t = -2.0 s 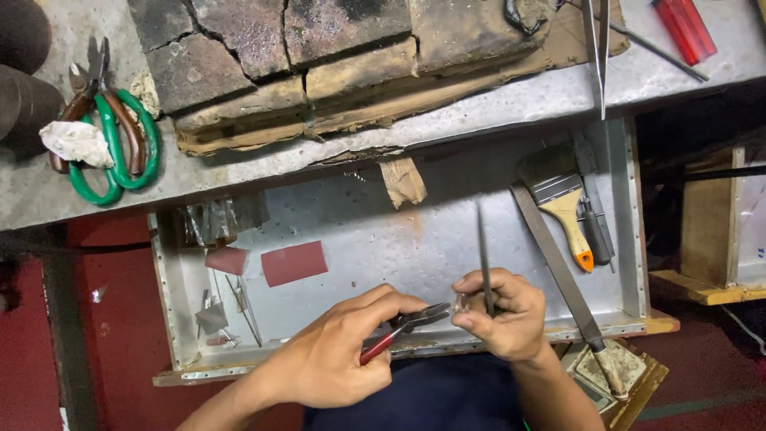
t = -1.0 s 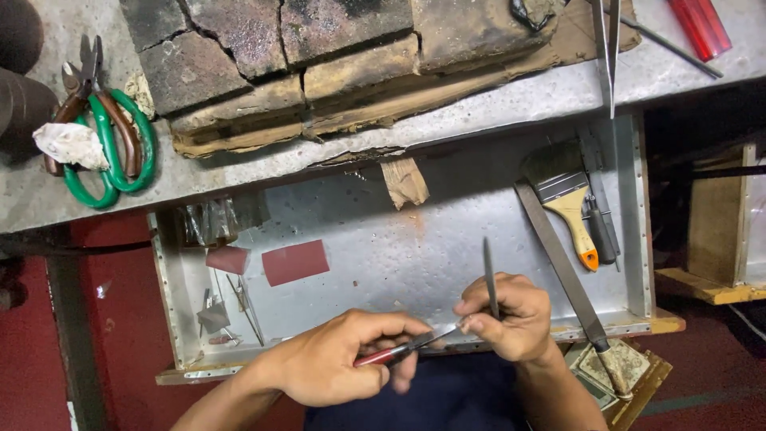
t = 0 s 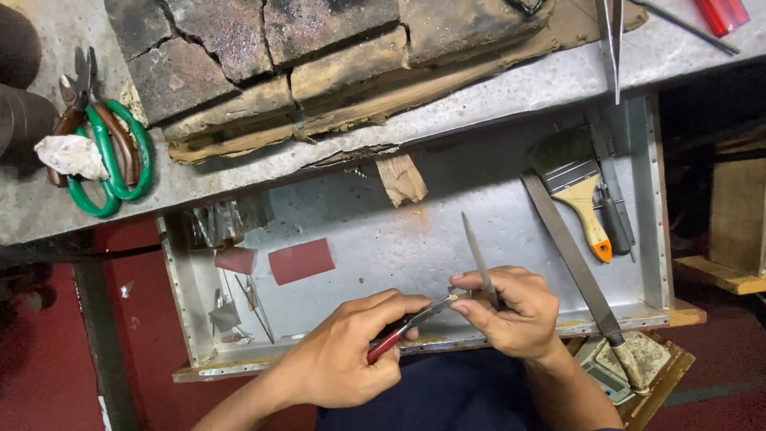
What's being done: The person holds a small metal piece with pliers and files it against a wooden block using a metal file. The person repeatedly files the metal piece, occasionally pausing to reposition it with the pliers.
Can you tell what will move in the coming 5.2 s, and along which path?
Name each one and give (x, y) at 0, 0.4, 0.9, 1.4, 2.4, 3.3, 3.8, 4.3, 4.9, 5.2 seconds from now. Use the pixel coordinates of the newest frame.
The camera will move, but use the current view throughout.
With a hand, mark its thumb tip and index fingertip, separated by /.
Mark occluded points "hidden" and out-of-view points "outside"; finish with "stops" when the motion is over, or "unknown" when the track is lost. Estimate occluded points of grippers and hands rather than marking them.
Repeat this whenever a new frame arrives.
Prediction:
red-handled pliers: (405, 327) (396, 310) (356, 222) (355, 220) (356, 221) (357, 221) (367, 236) (358, 224) stops
slim pointed metal file: (481, 266) (469, 254) (454, 242) (440, 233) (439, 235) (426, 217) (466, 236) (448, 236) (446, 236) (441, 234)
small metal piece: (457, 295) (450, 280) (401, 194) (399, 194) (400, 195) (402, 197) (402, 189) (403, 193) stops
left hand: (385, 350)/(435, 304) (393, 329)/(419, 283) (355, 234)/(389, 204) (354, 230)/(391, 203) (352, 227)/(392, 205) (351, 225)/(394, 205) (373, 249)/(385, 194) (358, 236)/(396, 206) (358, 230)/(397, 205) (360, 225)/(396, 205)
right hand: (449, 305)/(459, 281) (453, 296)/(465, 257) (484, 275)/(474, 258) (477, 259)/(454, 245) (475, 264)/(450, 249) (462, 249)/(440, 230) (487, 273)/(482, 252) (481, 267)/(463, 250) (476, 270)/(461, 251) (480, 266)/(454, 246)

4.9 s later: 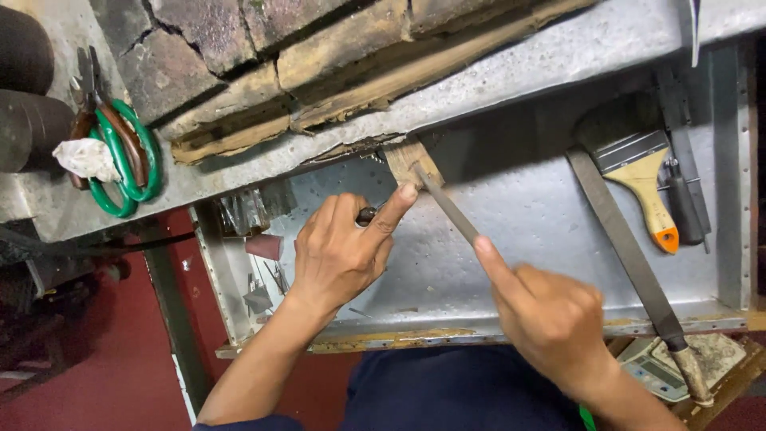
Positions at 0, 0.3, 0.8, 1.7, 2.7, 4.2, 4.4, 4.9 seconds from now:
slim pointed metal file: (466, 227) (460, 225) (467, 229) (473, 238) (470, 236) (469, 237) (449, 217) (473, 242)
right hand: (501, 265)/(482, 246) (507, 261)/(475, 240) (507, 267)/(483, 245) (515, 272)/(488, 254) (513, 265)/(485, 250) (508, 270)/(483, 251) (493, 254)/(463, 233) (512, 272)/(487, 256)

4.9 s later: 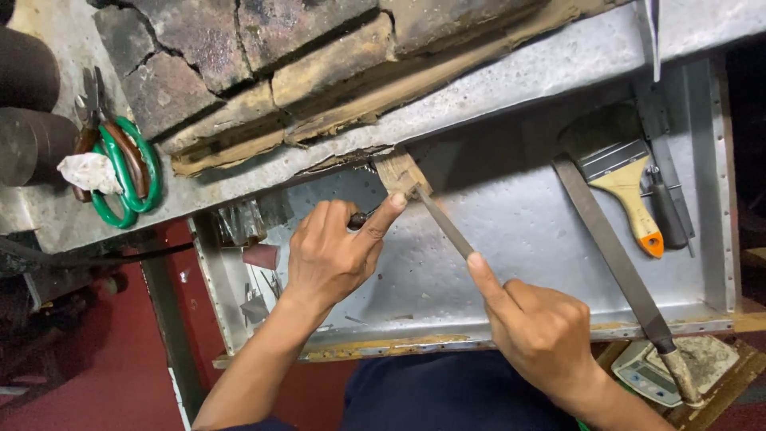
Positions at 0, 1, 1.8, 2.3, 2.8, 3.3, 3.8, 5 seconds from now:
slim pointed metal file: (462, 245) (456, 243) (444, 227) (449, 233) (453, 237) (439, 220) (456, 237) (445, 231)
right hand: (501, 275)/(474, 258) (494, 277)/(470, 257) (495, 264)/(457, 242) (495, 267)/(464, 249) (490, 270)/(466, 250) (479, 256)/(454, 234) (498, 268)/(469, 250) (482, 264)/(457, 244)

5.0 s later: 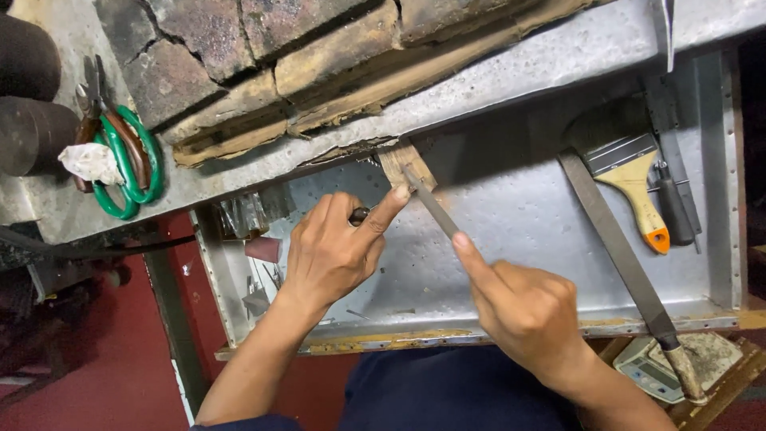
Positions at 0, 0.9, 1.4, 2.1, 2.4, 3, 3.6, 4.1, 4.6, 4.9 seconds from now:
slim pointed metal file: (448, 225) (462, 238) (440, 215) (463, 241) (460, 240) (461, 237) (463, 238) (444, 220) (457, 231) (459, 236)
right hand: (484, 259)/(460, 238) (504, 271)/(473, 252) (492, 252)/(455, 231) (500, 272)/(479, 256) (510, 271)/(474, 254) (510, 266)/(475, 253) (510, 267)/(477, 251) (500, 255)/(457, 235) (499, 264)/(470, 248) (505, 268)/(471, 250)

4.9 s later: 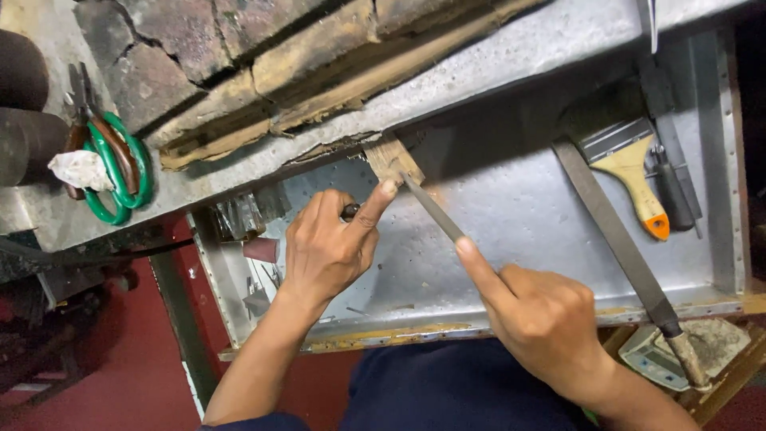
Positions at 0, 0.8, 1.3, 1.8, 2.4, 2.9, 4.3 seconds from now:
slim pointed metal file: (451, 230) (441, 221) (436, 220) (448, 227) (444, 223) (428, 213) (443, 224)
right hand: (499, 260)/(463, 244) (486, 260)/(456, 237) (488, 262)/(451, 237) (493, 262)/(463, 244) (493, 261)/(459, 240) (475, 254)/(440, 230) (486, 262)/(459, 240)

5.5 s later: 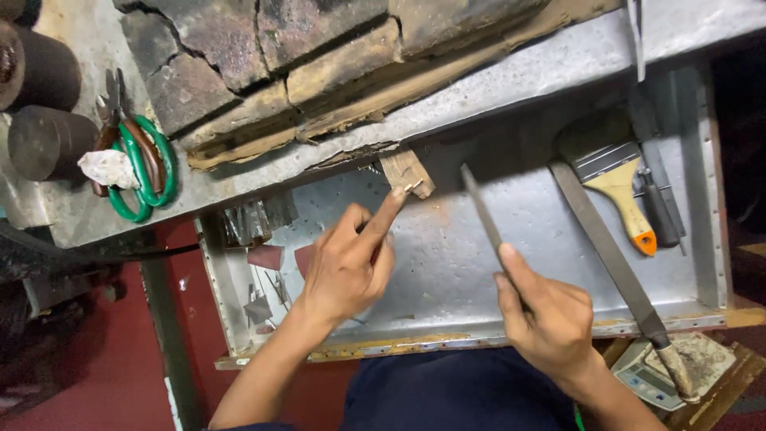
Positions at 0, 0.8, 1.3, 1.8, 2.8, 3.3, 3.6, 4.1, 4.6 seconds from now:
red-handled pliers: (365, 227) (416, 342) (400, 318) (415, 317) (415, 326) (417, 327) (417, 332) (416, 326) (407, 313)
slim pointed metal file: (496, 237) (493, 224) (513, 218) (543, 223) (545, 243) (546, 244) (547, 253) (546, 252) (559, 258)
small metal piece: (410, 187) (478, 305) (475, 279) (467, 276) (477, 289) (479, 289) (477, 295) (476, 291) (481, 301)
left hand: (380, 232)/(396, 195) (421, 371)/(460, 307) (404, 328)/(432, 277) (405, 340)/(448, 289) (401, 349)/(454, 295) (400, 354)/(456, 300) (393, 367)/(455, 313) (401, 352)/(452, 307) (398, 337)/(439, 280)
right hand: (501, 276)/(512, 251) (498, 294)/(457, 263) (481, 281)/(479, 278) (492, 280)/(494, 262) (474, 298)/(487, 269) (473, 296)/(485, 270) (476, 303)/(489, 276) (477, 302)/(487, 274) (467, 313)/(489, 293)

